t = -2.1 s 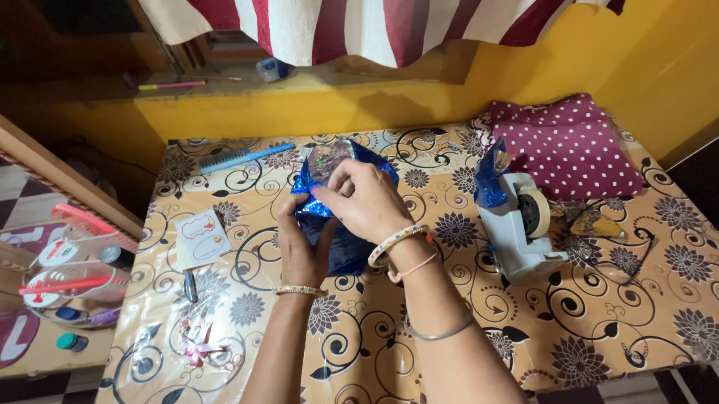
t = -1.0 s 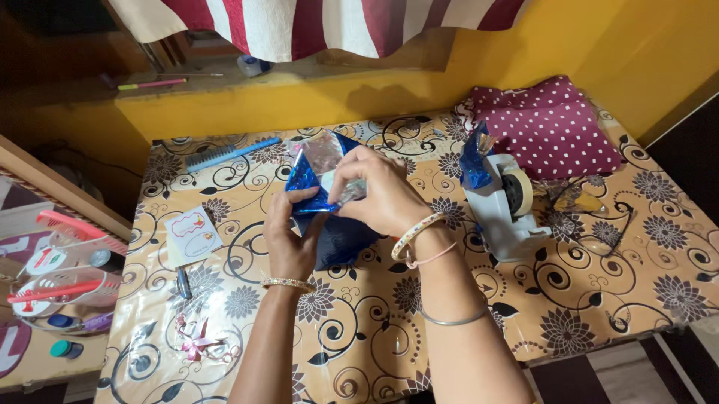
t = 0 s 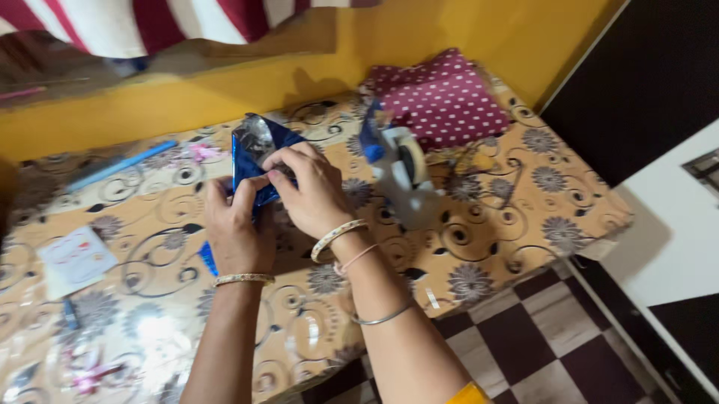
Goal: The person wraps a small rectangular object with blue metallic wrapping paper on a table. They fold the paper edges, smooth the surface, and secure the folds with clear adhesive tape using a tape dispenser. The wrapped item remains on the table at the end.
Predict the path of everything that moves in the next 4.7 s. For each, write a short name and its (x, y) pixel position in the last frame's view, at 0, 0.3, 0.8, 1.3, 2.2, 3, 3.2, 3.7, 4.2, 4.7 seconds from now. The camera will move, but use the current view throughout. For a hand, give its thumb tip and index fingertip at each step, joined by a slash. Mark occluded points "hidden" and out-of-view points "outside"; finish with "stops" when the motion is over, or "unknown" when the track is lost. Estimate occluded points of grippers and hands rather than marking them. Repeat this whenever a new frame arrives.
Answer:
box wrapped in blue metallic paper: (254, 191) (304, 209) (326, 236) (326, 235) (328, 232) (329, 232) (329, 232) (316, 190) (245, 219) (220, 215)
piece of clear tape: hidden hidden hidden hidden hidden hidden hidden (364, 153) (232, 189) (210, 186)
left hand: (269, 205)/(264, 178) (316, 201)/(321, 188) (379, 219)/(379, 210) (370, 223)/(382, 202) (379, 217)/(387, 204) (379, 217)/(387, 203) (383, 221)/(387, 202) (328, 197)/(326, 176) (225, 221)/(216, 199) (185, 216)/(191, 191)
right hand: (273, 173)/(272, 167) (340, 189)/(341, 175) (409, 197)/(421, 181) (406, 199)/(407, 211) (416, 205)/(412, 206) (409, 224)/(405, 223) (405, 228)/(406, 224) (375, 145)/(374, 147) (230, 175)/(227, 174) (214, 178)/(214, 180)

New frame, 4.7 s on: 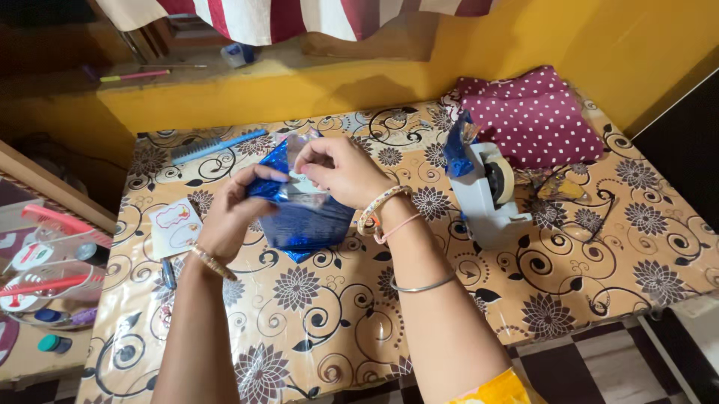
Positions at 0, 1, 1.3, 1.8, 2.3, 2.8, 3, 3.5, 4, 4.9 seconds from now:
piece of clear tape: (298, 180) (280, 188) hidden hidden hidden hidden hidden hidden hidden hidden
left hand: (271, 203)/(281, 181) (277, 204)/(274, 172) (279, 204)/(274, 172) (281, 205)/(276, 172) (280, 206)/(276, 173) (280, 206)/(278, 178) (259, 198)/(268, 171) (268, 222)/(249, 188) (260, 184)/(259, 186) (260, 172)/(257, 164)
right hand: (302, 173)/(301, 175) (281, 177)/(268, 155) (271, 183)/(270, 154) (265, 190)/(272, 156) (269, 195)/(288, 153) (295, 184)/(292, 152) (326, 180)/(313, 164) (310, 196)/(318, 181) (304, 179)/(313, 175) (307, 170)/(323, 142)

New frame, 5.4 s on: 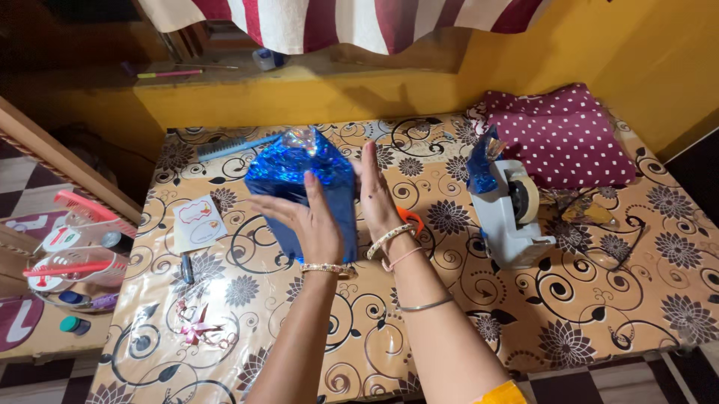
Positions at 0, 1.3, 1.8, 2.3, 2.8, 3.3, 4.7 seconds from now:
box wrapped in blue metallic paper: (306, 191) (298, 209) (307, 206) (308, 205) (307, 210) (306, 209) (305, 217)
left hand: (309, 176)/(251, 198) (274, 206)/(269, 137) (281, 189)/(272, 182) (277, 183)/(280, 183) (277, 190)/(250, 169) (275, 189)/(279, 181) (273, 191)/(279, 191)
right hand: (374, 147)/(359, 150) (305, 192)/(320, 165) (321, 188)/(334, 169) (323, 179)/(328, 171) (321, 183)/(332, 164) (326, 183)/(323, 164) (329, 198)/(324, 191)

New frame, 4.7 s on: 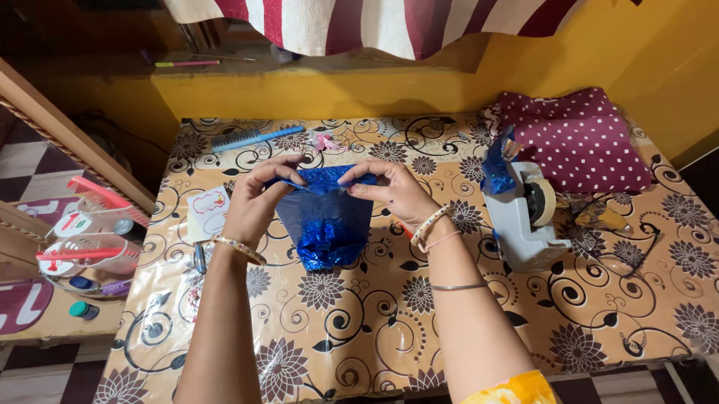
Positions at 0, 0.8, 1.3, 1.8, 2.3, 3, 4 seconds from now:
box wrapped in blue metallic paper: (325, 211) (323, 211) (324, 210) (331, 209) (337, 212) (366, 209) (432, 254)
left hand: (294, 184)/(300, 185) (308, 196)/(302, 187) (307, 193)/(300, 186) (318, 195)/(303, 166) (339, 199)/(320, 168) (378, 188)/(365, 157) (502, 223)/(504, 215)
right hand: (350, 193)/(345, 186) (339, 188)/(340, 182) (341, 192)/(346, 183) (349, 193)/(353, 148) (350, 195)/(340, 157) (396, 189)/(384, 155) (518, 227)/(522, 204)

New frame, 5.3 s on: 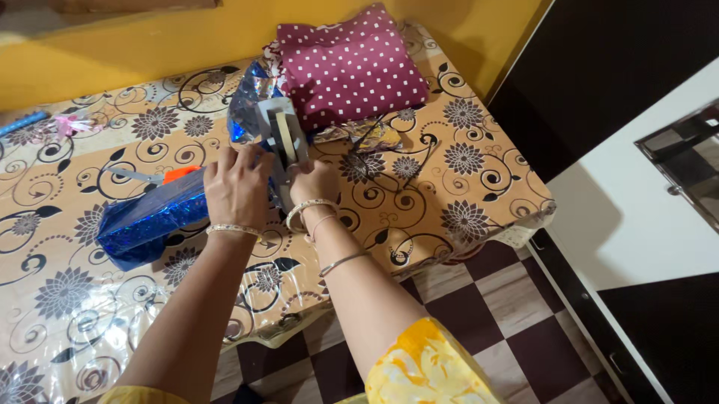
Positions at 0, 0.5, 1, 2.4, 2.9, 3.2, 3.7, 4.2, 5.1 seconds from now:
box wrapped in blue metallic paper: (180, 206) (182, 207) (183, 207) (29, 190) outside outside outside outside outside
piece of clear tape: hidden hidden hidden (76, 132) outside outside outside outside (11, 158)
left hand: (260, 173)/(269, 155) (259, 170)/(268, 158) (260, 173)/(271, 158) (7, 154)/outside outside outside outside outside outside
right hand: (294, 167)/(293, 169) (298, 174)/(302, 182) (297, 183)/(297, 190) (72, 133)/(72, 130) outside outside outside/(10, 121) outside/(31, 127) (2, 160)/(61, 142)

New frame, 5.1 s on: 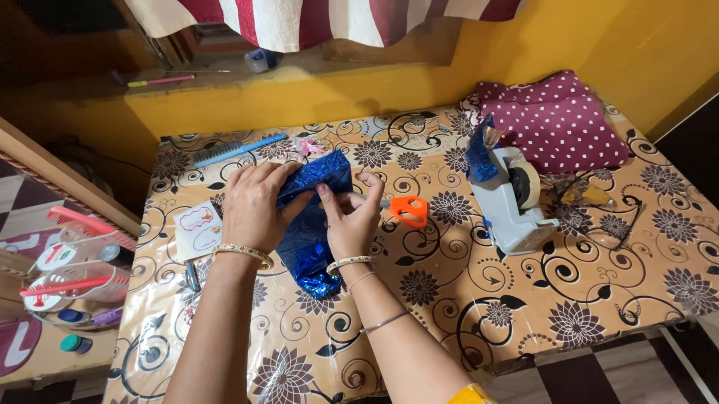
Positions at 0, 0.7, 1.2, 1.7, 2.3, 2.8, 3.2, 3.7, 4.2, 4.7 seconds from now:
box wrapped in blue metallic paper: (308, 222) (306, 222) (299, 225) (295, 225) (299, 227) (303, 228) (325, 226) (405, 221) (421, 245) (422, 256)
left hand: (308, 195)/(296, 167) (304, 199)/(292, 165) (301, 199)/(287, 168) (296, 204)/(286, 172) (305, 212)/(283, 185) (296, 204)/(277, 177) (323, 193)/(294, 166) (444, 198)/(438, 177) (492, 225)/(498, 195) (480, 232)/(504, 206)
right hand: (320, 187)/(354, 177) (341, 201)/(363, 175) (303, 183)/(301, 153) (292, 195)/(289, 164) (310, 186)/(320, 162) (318, 193)/(325, 159) (345, 187)/(337, 157) (448, 189)/(439, 166) (515, 218)/(527, 202) (493, 227)/(492, 229)

